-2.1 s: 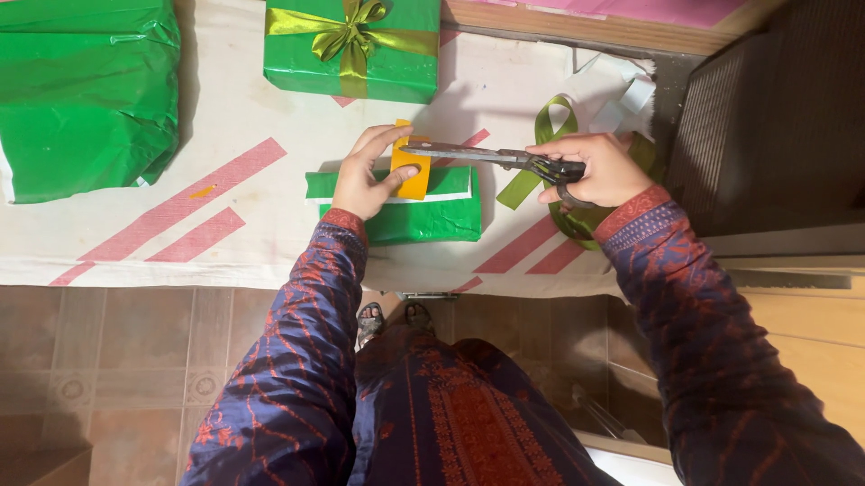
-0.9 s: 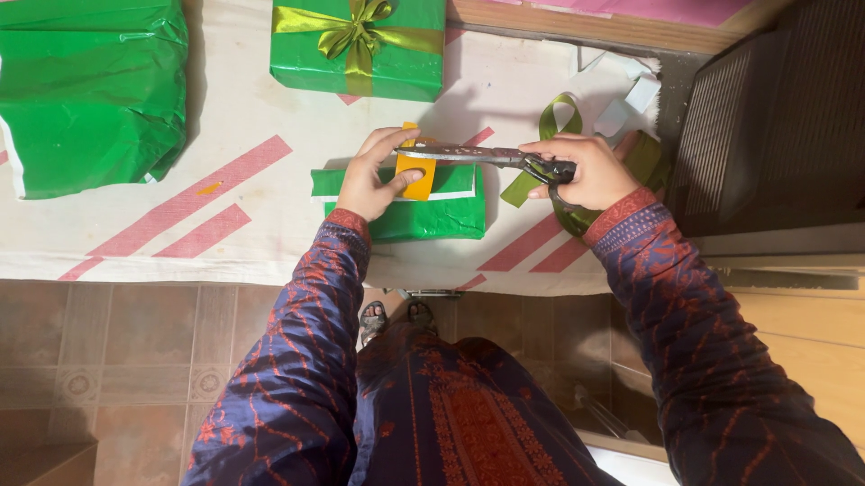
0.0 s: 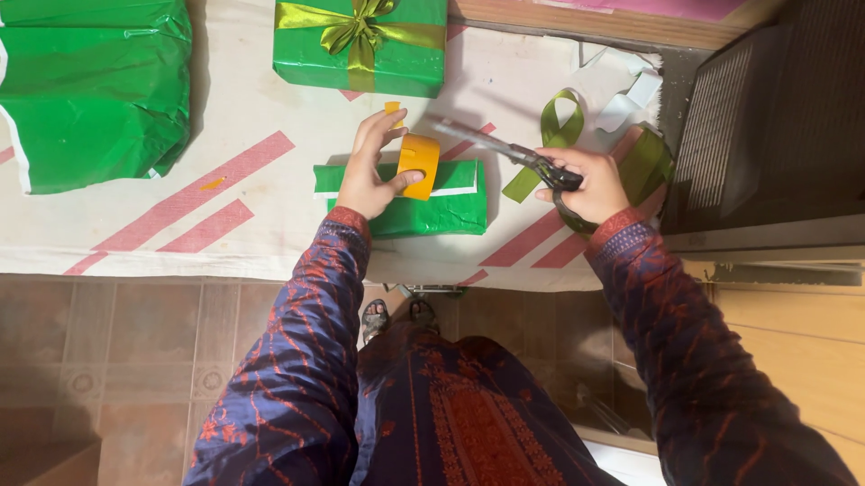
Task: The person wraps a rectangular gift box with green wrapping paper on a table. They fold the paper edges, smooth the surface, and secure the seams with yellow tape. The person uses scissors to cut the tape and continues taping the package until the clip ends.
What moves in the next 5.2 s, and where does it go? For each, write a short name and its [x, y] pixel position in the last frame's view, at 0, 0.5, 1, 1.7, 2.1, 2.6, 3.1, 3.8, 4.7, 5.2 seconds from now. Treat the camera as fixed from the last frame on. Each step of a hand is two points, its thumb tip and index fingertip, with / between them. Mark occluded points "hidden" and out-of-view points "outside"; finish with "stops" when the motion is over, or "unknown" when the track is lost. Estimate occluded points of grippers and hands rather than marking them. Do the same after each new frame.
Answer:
black-handled scissors: [516, 154] [518, 150] [492, 130] [478, 138] stops
yellow tape roll: [418, 166] [417, 167] [417, 168] [456, 131] [460, 124] stops
small piece of yellow tape: [392, 111] [389, 115] [390, 115] [394, 134] [390, 158] [390, 166] [391, 164] [400, 169] [416, 178] [411, 193]
left hand: [422, 179]/[404, 112] [421, 181]/[401, 117] [422, 181]/[401, 117] [396, 157]/[400, 143] [394, 182]/[397, 162] [389, 188]/[395, 166] [396, 203]/[396, 167] [393, 206]/[404, 180] [417, 216]/[400, 175] [415, 234]/[401, 184]
right hand: [538, 195]/[539, 152] [524, 189]/[535, 159] [472, 165]/[489, 134] [440, 161]/[477, 99] [445, 148]/[472, 97] [409, 206]/[406, 180] [412, 208]/[406, 177] [406, 177]/[402, 161] [425, 175]/[421, 174] [413, 190]/[417, 188]

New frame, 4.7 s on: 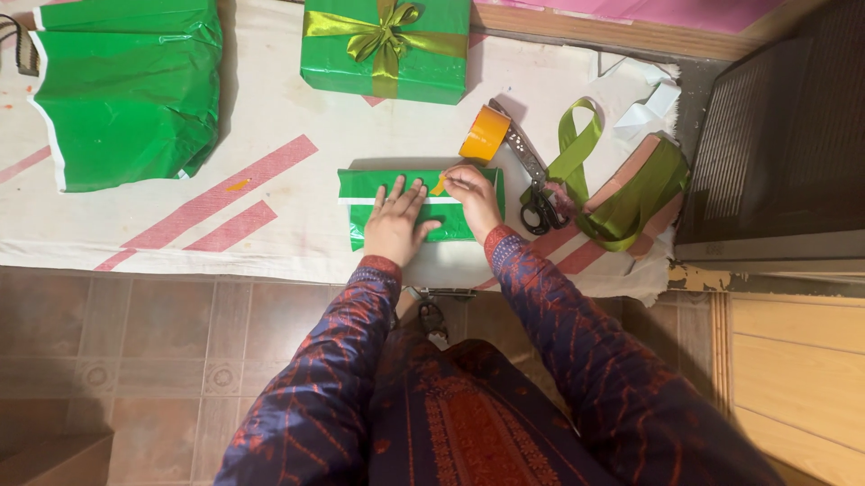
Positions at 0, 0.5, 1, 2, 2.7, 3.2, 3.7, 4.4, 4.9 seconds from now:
box partly wrapped in green paper: [424, 207] [424, 207] [424, 207] [424, 207] [424, 207] [424, 207] [424, 207] [424, 207] [402, 177]
left hand: [440, 224]/[425, 183] [437, 242]/[425, 192] [439, 240]/[424, 196] [440, 238]/[425, 195] [439, 238]/[425, 195] [440, 238]/[423, 195] [441, 237]/[423, 194] [440, 239]/[423, 195] [387, 214]/[386, 175]
right hand: [448, 184]/[445, 183] [437, 199]/[440, 196] [432, 205]/[441, 196] [434, 204]/[440, 192] [433, 199]/[437, 191] [433, 193]/[441, 163] [438, 183]/[452, 162] [445, 181]/[453, 168] [480, 199]/[482, 183]

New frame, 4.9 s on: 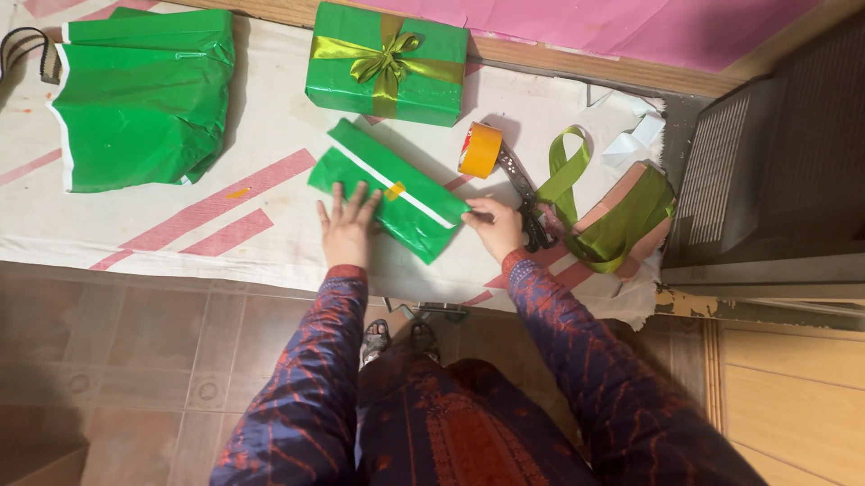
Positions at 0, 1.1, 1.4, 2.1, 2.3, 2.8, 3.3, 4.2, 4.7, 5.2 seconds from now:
left hand: [377, 227]/[377, 189] [396, 280]/[387, 246] [388, 279]/[393, 244] [402, 255]/[409, 242] [402, 256]/[410, 245] [407, 261]/[429, 240] [404, 262]/[427, 241] [396, 257]/[410, 234] [397, 257]/[408, 242] [399, 256]/[406, 247]
right hand: [466, 216]/[469, 201] [463, 246]/[457, 240] [466, 235]/[450, 214] [455, 236]/[441, 221] [457, 239]/[445, 232] [456, 235]/[449, 237] [456, 241]/[457, 236] [456, 237]/[436, 229] [450, 241]/[439, 242] [456, 242]/[450, 248]

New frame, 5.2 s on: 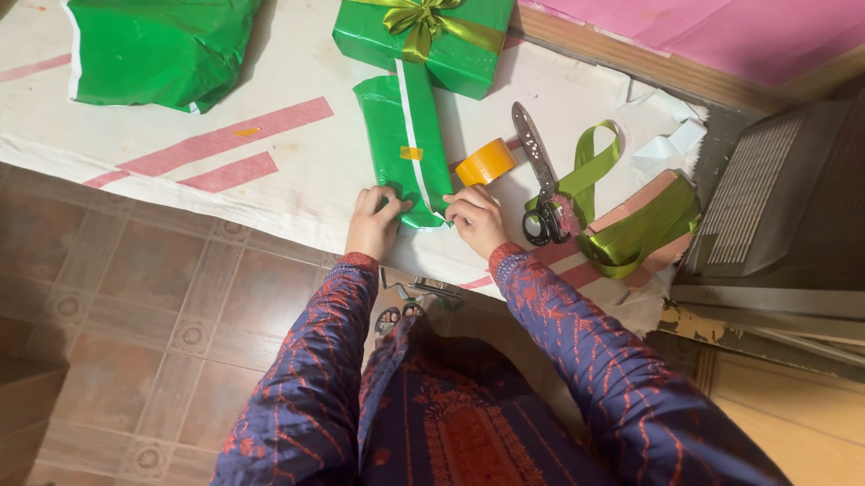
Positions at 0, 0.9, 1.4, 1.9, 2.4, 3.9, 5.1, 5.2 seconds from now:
box partly wrapped in green paper: [404, 146] [405, 147] [407, 143] [412, 140] [424, 140] stops
right hand: [459, 212]/[452, 216] [464, 214]/[446, 213] [452, 211]/[442, 212] [452, 214]/[448, 214] [454, 216]/[449, 216] [449, 224]/[457, 222] stops

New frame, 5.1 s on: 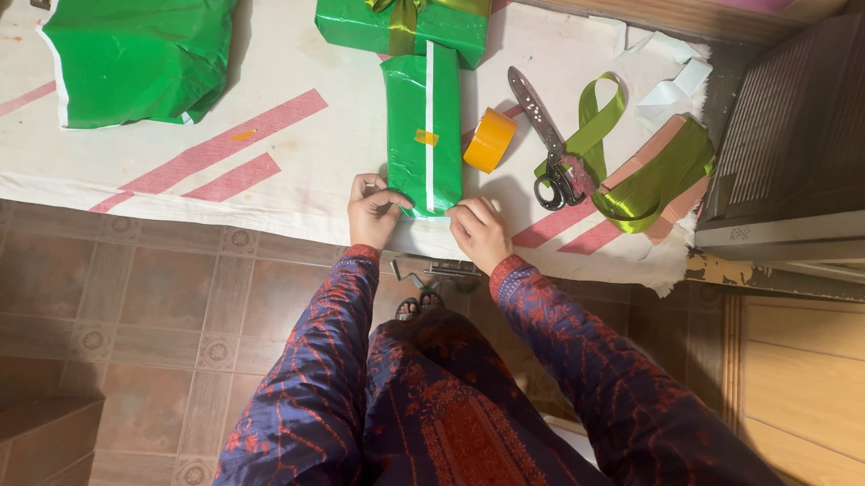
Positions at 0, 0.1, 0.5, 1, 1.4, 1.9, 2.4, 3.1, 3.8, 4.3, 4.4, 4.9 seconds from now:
left hand: [400, 206]/[409, 202] [398, 207]/[408, 202] [392, 203]/[395, 159] [399, 201]/[411, 180] [401, 204]/[412, 202] [403, 205]/[416, 195] [398, 204]/[404, 199] [395, 212]/[411, 198] [387, 199]/[391, 186] [384, 201]/[386, 164] [384, 201]/[399, 162] [389, 196]/[404, 170]
right hand: [455, 219]/[451, 215] [458, 220]/[453, 215] [470, 210]/[467, 167] [459, 202]/[451, 185] [456, 206]/[447, 200] [457, 208]/[445, 203] [456, 209]/[446, 204] [468, 207]/[447, 203] [464, 202]/[469, 193] [465, 200]/[469, 179] [466, 201]/[466, 170] [457, 196]/[451, 188]

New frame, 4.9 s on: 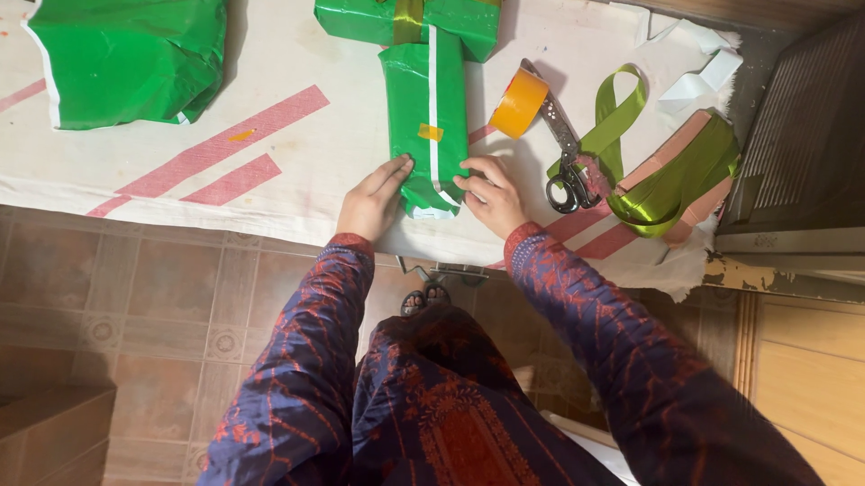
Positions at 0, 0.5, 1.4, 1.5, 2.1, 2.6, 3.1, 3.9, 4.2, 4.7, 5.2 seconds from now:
left hand: [397, 193]/[411, 166] [402, 193]/[419, 174] [406, 202]/[414, 196] [408, 199]/[414, 194] [413, 195]/[412, 189] [409, 186]/[407, 162] [410, 182]/[408, 161] [411, 194]/[420, 184] [433, 190]/[419, 188] [427, 186]/[412, 192] [421, 207]/[411, 186]
right hand: [467, 192]/[460, 185] [456, 190]/[461, 193] [457, 198]/[442, 199] [461, 199]/[441, 195] [451, 195]/[443, 191] [451, 199]/[442, 193] [447, 218]/[441, 197] [447, 214]/[440, 194] [447, 210]/[440, 196] [449, 206]/[446, 193] [450, 197]/[450, 190]

